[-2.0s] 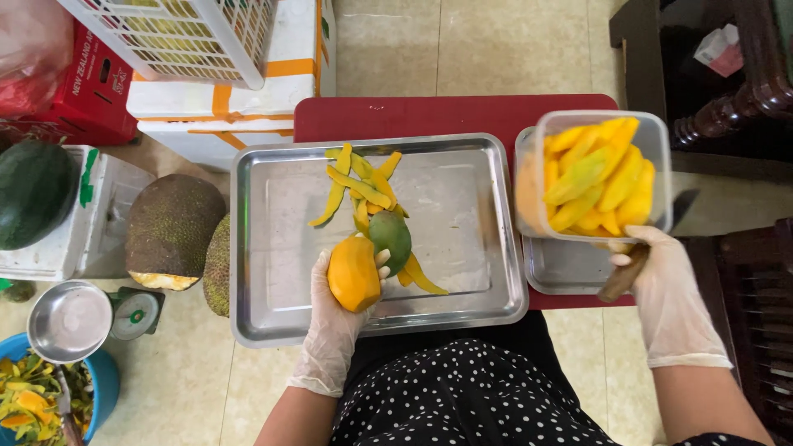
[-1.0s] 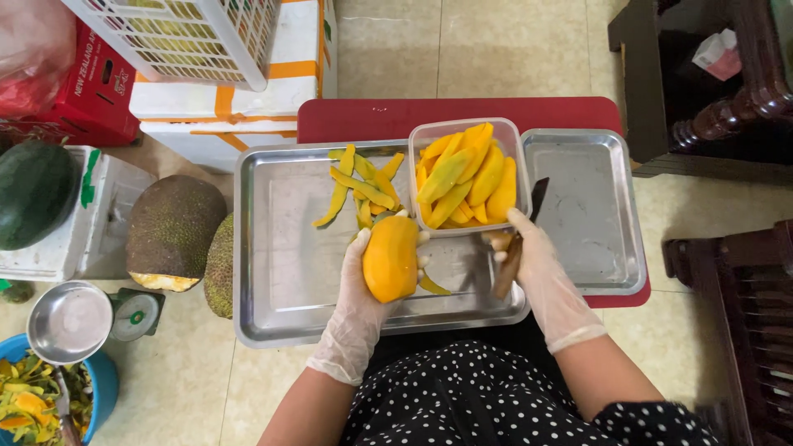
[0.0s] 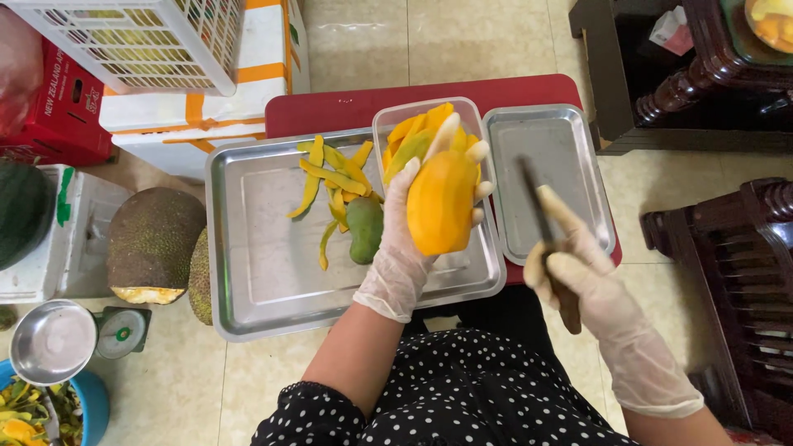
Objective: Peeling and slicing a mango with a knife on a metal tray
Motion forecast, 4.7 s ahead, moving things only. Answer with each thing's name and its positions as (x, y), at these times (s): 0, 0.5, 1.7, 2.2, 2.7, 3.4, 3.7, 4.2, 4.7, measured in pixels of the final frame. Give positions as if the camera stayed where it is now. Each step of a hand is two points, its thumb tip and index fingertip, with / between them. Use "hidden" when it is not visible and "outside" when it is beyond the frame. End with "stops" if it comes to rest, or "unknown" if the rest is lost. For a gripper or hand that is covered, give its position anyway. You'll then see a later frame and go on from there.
wooden-handled knife: (549, 243) (507, 254) (505, 244) (501, 231) (504, 225) (535, 216) (567, 220) (575, 225) (592, 223)
peeled mango: (442, 203) (448, 190) (461, 196) (465, 215) (465, 222) (499, 217) (523, 210) (547, 221) (537, 212)
left hand: (415, 164)/(452, 121) (423, 149)/(459, 154) (448, 157)/(477, 153) (454, 163)/(472, 162) (451, 168)/(476, 169) (494, 162)/(513, 170) (530, 156)/(546, 173) (556, 177)/(562, 192) (547, 166)/(563, 168)
right hand: (551, 258)/(547, 192) (501, 276)/(505, 207) (493, 260)/(493, 191) (479, 248)/(481, 177) (488, 233)/(487, 178) (506, 217)/(507, 175) (551, 224)/(550, 176) (558, 236)/(565, 197) (574, 229)/(584, 201)

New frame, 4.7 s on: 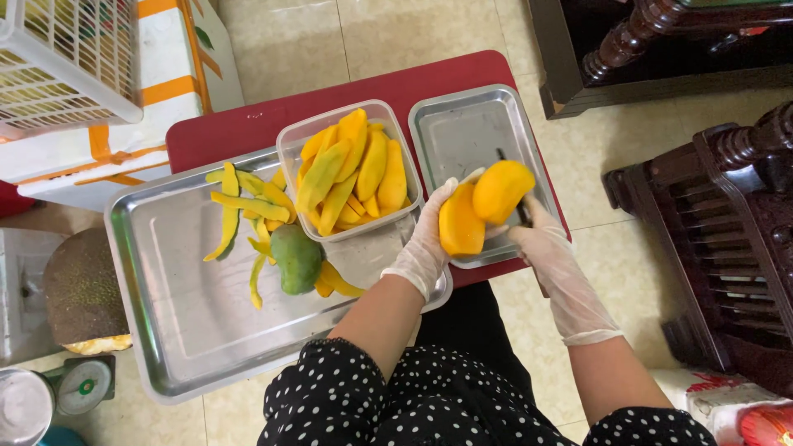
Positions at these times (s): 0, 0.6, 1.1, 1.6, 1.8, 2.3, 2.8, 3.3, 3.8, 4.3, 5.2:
wooden-handled knife: (524, 219) (540, 250) (503, 287) (504, 271) (503, 266) (492, 244) (506, 229) (513, 201) (505, 210) (511, 204) (513, 206)
peeled mango: (460, 222) (447, 234) (449, 189) (446, 186) (446, 188) (453, 206) (456, 218) (463, 224) (465, 215) (450, 219) (420, 202)
broad mango slice: (503, 191) (473, 142) stops
thin mango strip: hidden hidden hidden hidden hidden hidden hidden hidden hidden (495, 192) (476, 196)
left hand: (460, 172)/(482, 169) (444, 202)/(468, 184) (438, 144)/(471, 129) (439, 137)/(465, 127) (440, 145)/(463, 136) (448, 165)/(476, 154) (453, 166)/(477, 164) (459, 174)/(483, 172) (458, 178)/(475, 166) (437, 188)/(461, 168) (396, 161)/(433, 141)
right hand: (505, 229)/(515, 195) (512, 231)/(522, 194) (497, 304)/(506, 238) (496, 288)/(504, 226) (488, 280)/(496, 217) (475, 256)/(484, 201) (479, 234)/(487, 184) (480, 203)/(488, 169) (484, 215)/(506, 176) (492, 202)/(525, 176) (494, 213)/(520, 174)

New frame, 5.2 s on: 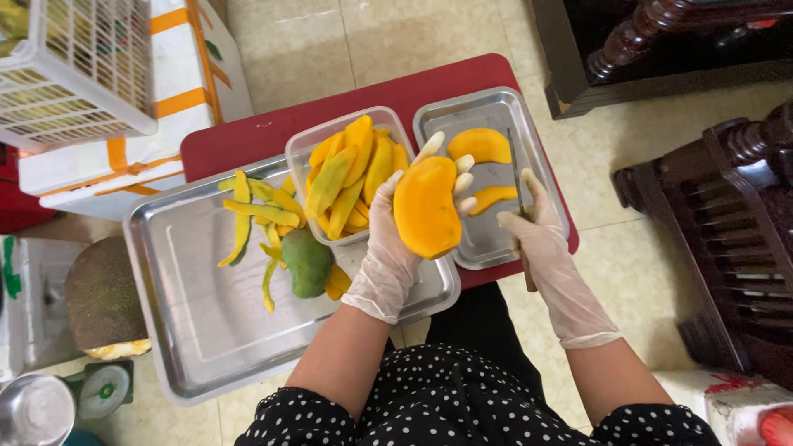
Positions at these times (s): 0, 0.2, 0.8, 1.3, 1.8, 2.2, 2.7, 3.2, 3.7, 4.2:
wooden-handled knife: (520, 208) (518, 206) (491, 230) (496, 230) (459, 283) (452, 277) (456, 262) (465, 272) (472, 255) (468, 248)
peeled mango: (428, 207) (426, 207) (432, 206) (435, 209) (426, 202) (424, 201) (431, 207) (437, 228) (444, 234) (434, 234)
left hand: (403, 167)/(439, 146) (402, 167)/(435, 139) (405, 175)/(436, 142) (399, 166)/(420, 151) (389, 164)/(413, 137) (388, 163)/(412, 136) (392, 160)/(439, 153) (408, 164)/(450, 152) (426, 178)/(465, 179) (433, 187)/(461, 178)
right hand: (502, 215)/(527, 176) (508, 205)/(517, 167) (465, 249)/(494, 188) (492, 239)/(504, 179) (467, 296)/(453, 222) (455, 290)/(456, 223) (449, 260)/(459, 200) (444, 282)/(452, 200) (446, 266)/(462, 195) (444, 263)/(452, 194)

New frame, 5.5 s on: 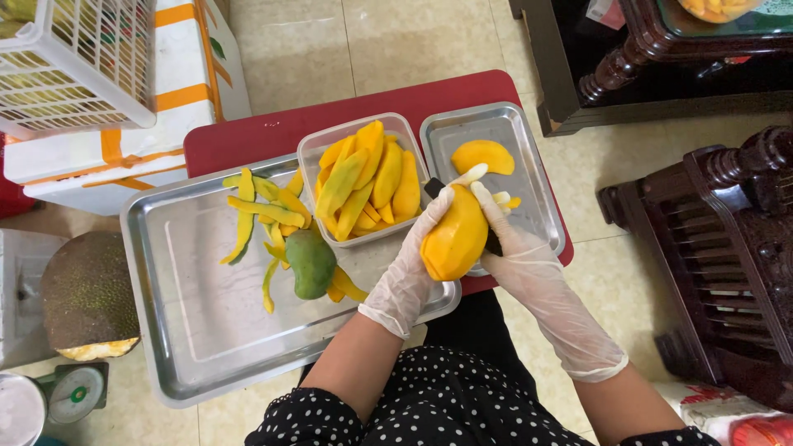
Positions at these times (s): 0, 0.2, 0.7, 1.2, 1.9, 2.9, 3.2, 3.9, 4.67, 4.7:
wooden-handled knife: (492, 242) (491, 238) (491, 236) (491, 234) (499, 233) (497, 234) (514, 235) (517, 210) (494, 215) (494, 215)
peeled mango: (454, 234) (455, 237) (450, 235) (453, 239) (454, 241) (457, 243) (451, 238) (436, 250) (409, 271) (408, 271)
broad mango slice: hidden hidden hidden hidden hidden (476, 232) (486, 231) (494, 184) (488, 177) (488, 176)
left hand: (449, 187)/(477, 166) (469, 184)/(486, 180) (454, 196)/(468, 204) (460, 204)/(472, 209) (461, 224)/(469, 216) (482, 220)/(461, 188) (463, 209)/(453, 186) (439, 215)/(442, 201) (408, 231)/(411, 224) (407, 231)/(409, 225)
right hand: (473, 250)/(472, 185) (471, 252)/(475, 184) (477, 244)/(474, 182) (476, 245)/(471, 189) (497, 248)/(480, 195) (480, 252)/(485, 204) (498, 242)/(483, 232) (499, 194)/(502, 197) (496, 226)/(479, 176) (495, 227)/(478, 177)

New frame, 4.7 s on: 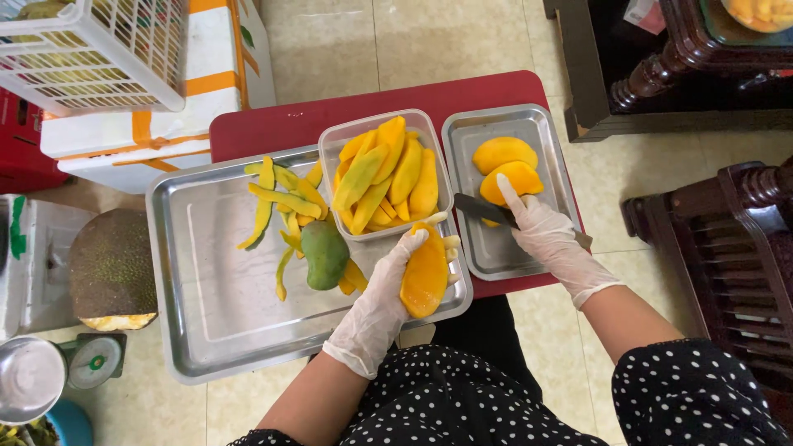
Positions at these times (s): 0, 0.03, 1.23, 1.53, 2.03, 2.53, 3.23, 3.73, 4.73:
wooden-handled knife: (514, 221) (514, 221) (515, 215) (529, 199) (544, 182) (477, 269) (468, 283) (469, 282) (474, 260)
peeled mango: (424, 271) (423, 271) (416, 275) (417, 278) (422, 275) (419, 206) (405, 186) (410, 191) (435, 228)
left hand: (426, 231)/(428, 224) (424, 232)/(427, 225) (419, 239)/(419, 233) (422, 240)/(424, 235) (418, 228)/(435, 234) (384, 161)/(423, 140) (346, 147)/(385, 118) (357, 145)/(391, 112) (406, 168)/(440, 165)
right hand: (515, 232)/(501, 180) (514, 233)/(501, 180) (518, 230)/(502, 180) (525, 219)/(513, 162) (531, 192)/(541, 145) (498, 291)/(502, 220) (462, 299)/(478, 233) (457, 288)/(476, 229) (455, 266)/(463, 214)

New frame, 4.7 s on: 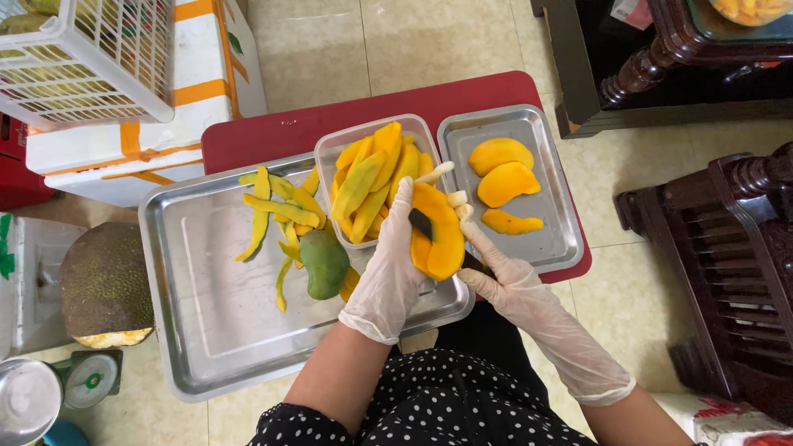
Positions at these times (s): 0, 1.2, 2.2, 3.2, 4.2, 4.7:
wooden-handled knife: (476, 264) (504, 260) (492, 251) (520, 233) (534, 230) (536, 226)
peeled mango: (435, 233) (459, 225) (447, 221) (471, 235) (496, 239) (495, 229)
left hand: (404, 174)/(438, 170) (456, 243)/(440, 192) (447, 231)/(440, 191) (460, 248)/(468, 220) (485, 244)/(491, 225) (489, 238)/(491, 214)
right hand: (458, 271)/(463, 218) (493, 273)/(498, 219) (477, 267)/(475, 206) (496, 242)/(496, 198) (515, 228)/(513, 202) (526, 219)/(528, 196)

